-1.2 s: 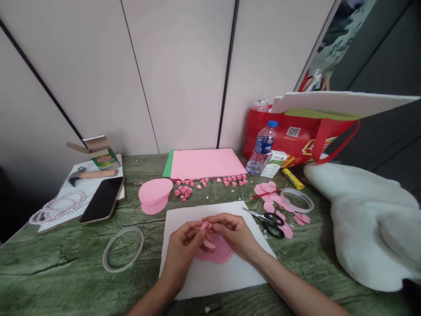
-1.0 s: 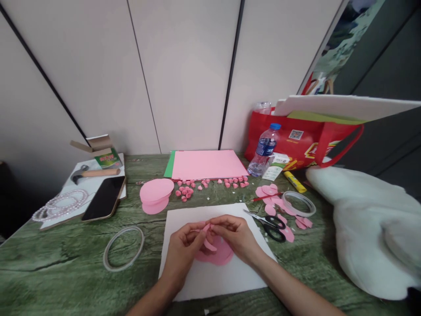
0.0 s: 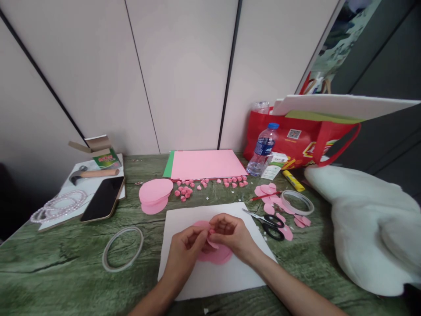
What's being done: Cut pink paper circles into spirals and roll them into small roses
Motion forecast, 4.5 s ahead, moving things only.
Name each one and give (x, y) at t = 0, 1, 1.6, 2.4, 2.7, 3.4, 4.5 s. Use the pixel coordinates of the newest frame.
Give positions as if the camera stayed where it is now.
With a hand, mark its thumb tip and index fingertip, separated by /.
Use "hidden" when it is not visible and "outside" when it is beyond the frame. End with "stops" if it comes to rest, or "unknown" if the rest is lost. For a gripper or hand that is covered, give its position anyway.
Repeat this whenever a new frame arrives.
pink paper spiral rose: (211, 234) (203, 228) (209, 230) (208, 229) (205, 229) (206, 231) (202, 228)
left hand: (212, 232)/(214, 235) (201, 226)/(202, 227) (207, 234)/(210, 231) (208, 234)/(210, 231) (207, 234)/(207, 230) (204, 237)/(209, 234) (204, 235)/(204, 224)
right hand: (210, 239)/(211, 225) (208, 234)/(207, 227) (212, 226)/(213, 219) (210, 232)/(209, 228) (209, 233)/(207, 230) (210, 234)/(205, 234) (205, 233)/(204, 235)

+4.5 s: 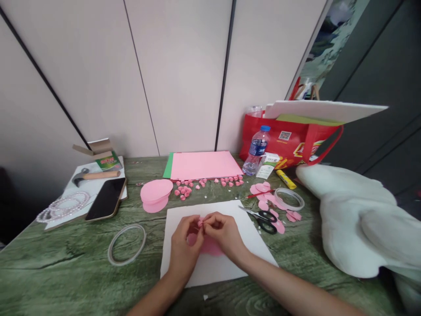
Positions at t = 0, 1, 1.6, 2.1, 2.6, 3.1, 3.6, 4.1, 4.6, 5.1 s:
pink paper spiral rose: (201, 223) (199, 221) (196, 222) (160, 199) (150, 195) (172, 203) (171, 204) (174, 205) (177, 206) (178, 206)
roll of white tape: (127, 244) (127, 244) (127, 244) (127, 244) (146, 245) (170, 246) (169, 244) (169, 246) (170, 249) (169, 250)
black-handled scissors: (260, 218) (260, 218) (260, 218) (260, 218) (260, 218) (260, 218) (257, 217) (248, 212) (200, 245) (200, 244)
left hand: (202, 228)/(202, 219) (202, 225)/(197, 213) (199, 224)/(199, 214) (164, 203)/(164, 191) (152, 200)/(152, 187) (175, 205)/(174, 198) (172, 205)/(173, 198) (175, 206)/(175, 199) stops
right hand: (204, 227)/(203, 229) (202, 222)/(202, 227) (199, 224)/(198, 229) (176, 232)/(169, 233) unknown

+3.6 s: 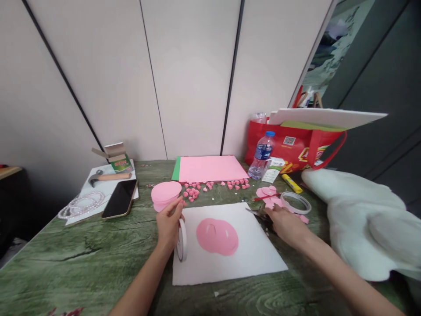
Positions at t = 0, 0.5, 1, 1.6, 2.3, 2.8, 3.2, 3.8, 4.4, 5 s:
pink paper spiral rose: (182, 202) (186, 203) (188, 204) (189, 204) (191, 206) (193, 209) (197, 211) (200, 211) stops
roll of white tape: (182, 240) (182, 241) (183, 243) (183, 244) (181, 245) (162, 242) stops
black-handled scissors: (264, 219) (256, 211) (211, 240) (211, 240) (224, 219) (257, 214) stops
left hand: (184, 203)/(184, 197) (187, 204)/(186, 198) (189, 205)/(189, 199) (189, 204)/(189, 199) (190, 207)/(192, 200) (169, 209)/(173, 208) (196, 209)/(197, 204) (200, 211)/(202, 208) stops
right hand: (278, 219)/(262, 213) (259, 214)/(248, 199) (207, 260)/(196, 235) (206, 250)/(201, 239) (225, 220)/(217, 211) (265, 214)/(254, 216) (245, 208)/(244, 213) (245, 205)/(247, 212) (247, 200)/(248, 207) (246, 198)/(251, 205)

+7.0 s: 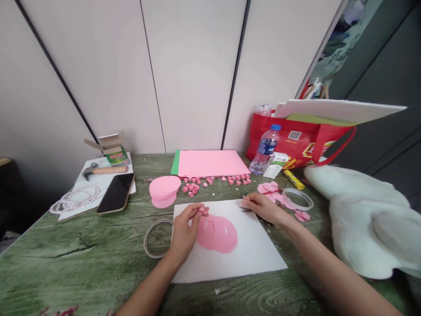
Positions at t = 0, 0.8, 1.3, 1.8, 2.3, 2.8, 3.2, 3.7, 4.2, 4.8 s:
pink paper spiral rose: (203, 210) (202, 210) (203, 210) (201, 207) (201, 207) (202, 209) (202, 210) (201, 210) (201, 209) (203, 187)
left hand: (204, 210)/(206, 208) (203, 212)/(204, 206) (203, 212)/(205, 207) (202, 208)/(201, 204) (202, 209)/(203, 205) (203, 211)/(205, 206) (203, 212)/(207, 207) (203, 212)/(206, 207) (203, 209)/(208, 208) (190, 207)/(193, 200)
right hand: (240, 203)/(248, 210) (207, 207)/(210, 216) (208, 208)/(211, 216) (208, 203)/(211, 206) (207, 209)/(208, 214) (207, 209)/(207, 213) (207, 210)/(207, 214) (205, 215)/(197, 211) (202, 212)/(200, 213) (205, 189)/(203, 192)

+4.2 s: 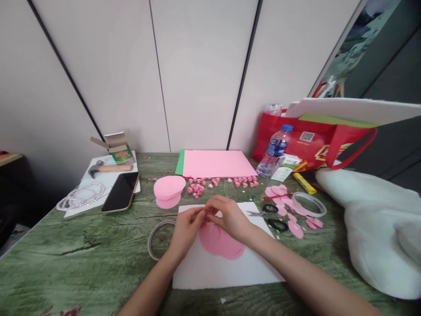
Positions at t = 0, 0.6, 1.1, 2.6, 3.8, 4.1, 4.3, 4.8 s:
pink paper spiral rose: (207, 212) (208, 187) (205, 187) (205, 187) (200, 208) (207, 189) stops
left hand: (209, 212)/(214, 210) (195, 209)/(198, 202) (184, 212)/(185, 201) (172, 212)/(175, 201) (202, 207)/(204, 205) (199, 205)/(197, 199) stops
right hand: (208, 214)/(205, 216) (210, 190)/(208, 193) (208, 192)/(207, 192) (208, 191)/(207, 193) (205, 211)/(201, 210) (211, 193)/(210, 195) (211, 190)/(210, 189) (209, 193)/(208, 191)

